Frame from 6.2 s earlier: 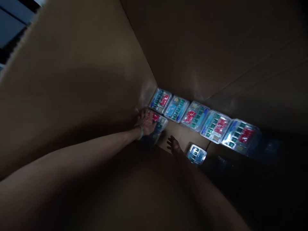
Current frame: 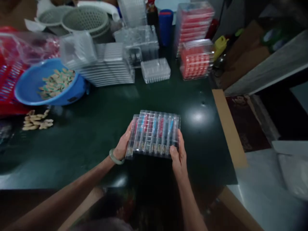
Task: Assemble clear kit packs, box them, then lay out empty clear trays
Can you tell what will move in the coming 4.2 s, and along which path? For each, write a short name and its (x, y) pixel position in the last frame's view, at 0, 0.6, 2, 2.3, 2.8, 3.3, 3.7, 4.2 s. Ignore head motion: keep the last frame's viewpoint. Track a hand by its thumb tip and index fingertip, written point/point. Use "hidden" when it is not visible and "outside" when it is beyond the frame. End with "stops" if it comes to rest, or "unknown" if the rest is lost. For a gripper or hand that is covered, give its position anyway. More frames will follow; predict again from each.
left hand: (133, 128)/(136, 117) (144, 137)/(137, 117) (144, 139)/(135, 117) stops
right hand: (172, 146)/(180, 130) (177, 142)/(177, 133) (173, 138)/(176, 133) (173, 137)/(175, 133) (168, 136)/(175, 132) (163, 134)/(180, 124) (163, 134)/(182, 122) (154, 133)/(177, 119)

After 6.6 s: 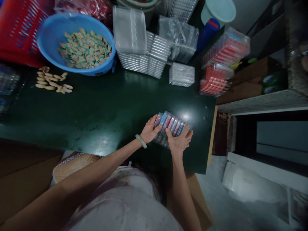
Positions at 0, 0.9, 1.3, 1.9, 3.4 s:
stack of clear kit packs: (172, 128) (170, 131) (174, 131) (179, 139) (186, 147)
left hand: (162, 125)/(158, 115) (162, 117)/(160, 111) (163, 119)/(159, 114) (179, 131)/(172, 129) (191, 142)/(187, 135)
right hand: (167, 128)/(187, 125) (179, 130)/(195, 127) (186, 134)/(189, 126) (195, 141)/(191, 132) (198, 162)/(193, 148)

